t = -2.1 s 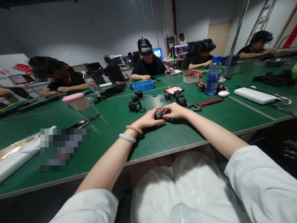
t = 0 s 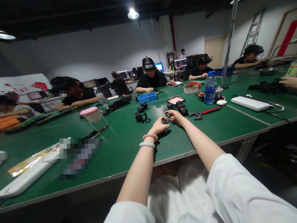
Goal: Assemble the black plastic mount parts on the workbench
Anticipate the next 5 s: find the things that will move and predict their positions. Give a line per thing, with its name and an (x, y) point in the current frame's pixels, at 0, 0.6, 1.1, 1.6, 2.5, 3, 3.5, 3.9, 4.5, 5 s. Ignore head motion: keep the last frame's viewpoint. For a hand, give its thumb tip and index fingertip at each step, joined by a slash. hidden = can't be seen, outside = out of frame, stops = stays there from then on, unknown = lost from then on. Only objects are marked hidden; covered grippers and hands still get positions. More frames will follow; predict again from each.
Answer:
black plastic mount body: (165, 121) (161, 121) (161, 120) (161, 120) (161, 120) (161, 120) (161, 120) (161, 120) (161, 121) (158, 121)
black plastic ring nut: (168, 115) (163, 119) (162, 119) (162, 119) hidden hidden hidden hidden hidden hidden
left hand: (168, 127)/(167, 121) (164, 125)/(162, 120) (165, 124)/(163, 120) (165, 124)/(164, 119) (165, 125)/(164, 119) (165, 125)/(164, 119) (165, 125)/(165, 119) (165, 125)/(164, 119) (164, 125)/(163, 121) (163, 124)/(160, 119)
right hand: (169, 113)/(165, 113) (167, 121)/(164, 118) (165, 123)/(162, 119) (165, 122)/(162, 119) (165, 122)/(163, 120) (166, 123)/(163, 119) (166, 122)/(163, 120) (165, 122)/(163, 120) (163, 122)/(161, 121) (157, 119)/(158, 122)

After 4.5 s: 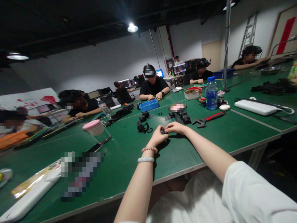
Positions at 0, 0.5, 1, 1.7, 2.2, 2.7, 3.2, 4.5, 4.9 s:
left hand: (167, 135)/(166, 130) (165, 134)/(162, 129) (167, 133)/(162, 126) (167, 132)/(163, 126) (167, 133)/(162, 128) (168, 133)/(163, 129) (167, 133)/(163, 129) (172, 131)/(168, 124) (171, 132)/(167, 124)
right hand: (165, 131)/(164, 130) (160, 129)/(161, 131) (161, 128)/(161, 130) (161, 128)/(161, 130) (161, 127)/(162, 131) (161, 128)/(163, 131) (162, 128)/(163, 131) (170, 129)/(168, 124) (170, 129)/(168, 124)

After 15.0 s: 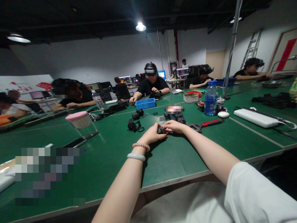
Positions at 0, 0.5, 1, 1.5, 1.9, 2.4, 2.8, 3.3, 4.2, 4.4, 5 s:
right hand: (162, 127)/(164, 129) (165, 132)/(162, 127) stops

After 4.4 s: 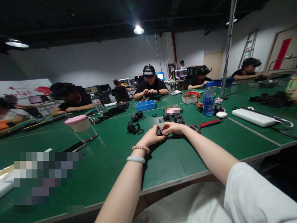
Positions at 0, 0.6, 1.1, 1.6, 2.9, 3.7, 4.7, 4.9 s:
right hand: (164, 134)/(163, 130) (164, 134)/(162, 130) (164, 134)/(163, 130) (163, 133)/(163, 130) (163, 132)/(163, 131) (163, 130)/(163, 129) (163, 128)/(163, 127) (165, 133)/(162, 128)

